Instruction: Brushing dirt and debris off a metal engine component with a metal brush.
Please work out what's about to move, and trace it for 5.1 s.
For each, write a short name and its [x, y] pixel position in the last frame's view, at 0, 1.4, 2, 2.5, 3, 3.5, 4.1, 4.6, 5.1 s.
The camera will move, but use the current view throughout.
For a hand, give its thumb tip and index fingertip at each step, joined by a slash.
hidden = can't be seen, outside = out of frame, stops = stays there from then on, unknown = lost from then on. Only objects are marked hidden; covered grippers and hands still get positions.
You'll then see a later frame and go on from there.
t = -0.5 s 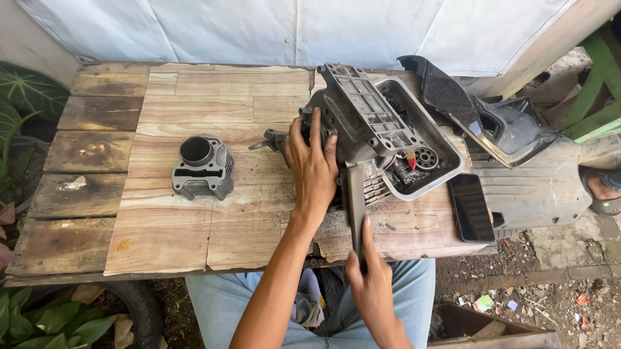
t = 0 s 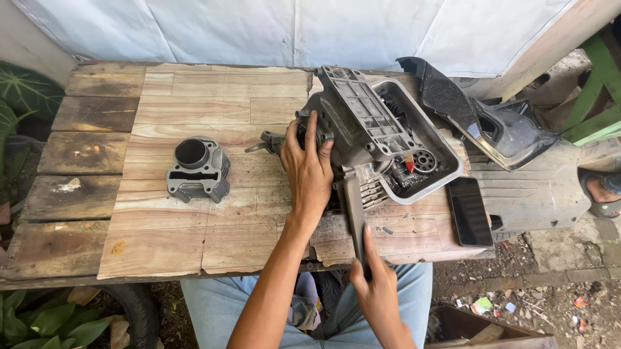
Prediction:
metal wire brush with long gray handle: [356, 219] [346, 183] [351, 196] [349, 186] [346, 186] [349, 192] [350, 201] [348, 194] [345, 227]
left hand: [331, 142]/[316, 115] [320, 154]/[313, 119] [318, 151]/[311, 122] [312, 147]/[309, 128] [307, 161]/[309, 129] [308, 164]/[311, 128] stops
right hand: [356, 267]/[367, 229] [354, 229]/[359, 189] [360, 243]/[364, 198] [357, 235]/[360, 191] [352, 232]/[359, 188] [349, 237]/[359, 196] [340, 240]/[359, 206] [344, 233]/[358, 199] [351, 270]/[357, 239]

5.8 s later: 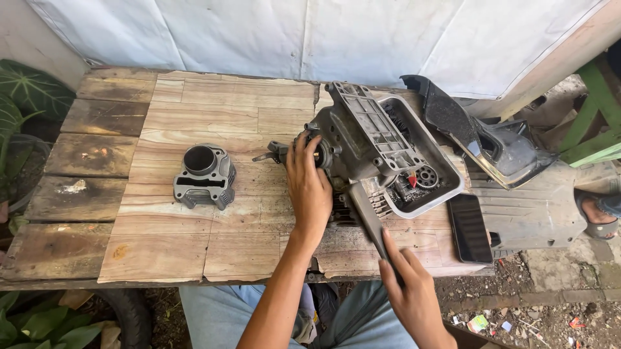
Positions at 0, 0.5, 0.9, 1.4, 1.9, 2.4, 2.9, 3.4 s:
metal wire brush with long gray handle: [373, 226] [364, 207] [353, 187] [347, 185] [353, 191] [411, 238] [393, 228] [375, 241]
right hand: [380, 264]/[386, 230] [375, 246]/[378, 211] [375, 216]/[362, 191] [363, 212]/[357, 183] [367, 226]/[367, 191] [414, 276]/[424, 241] [400, 237]/[398, 214] [391, 252]/[385, 230]

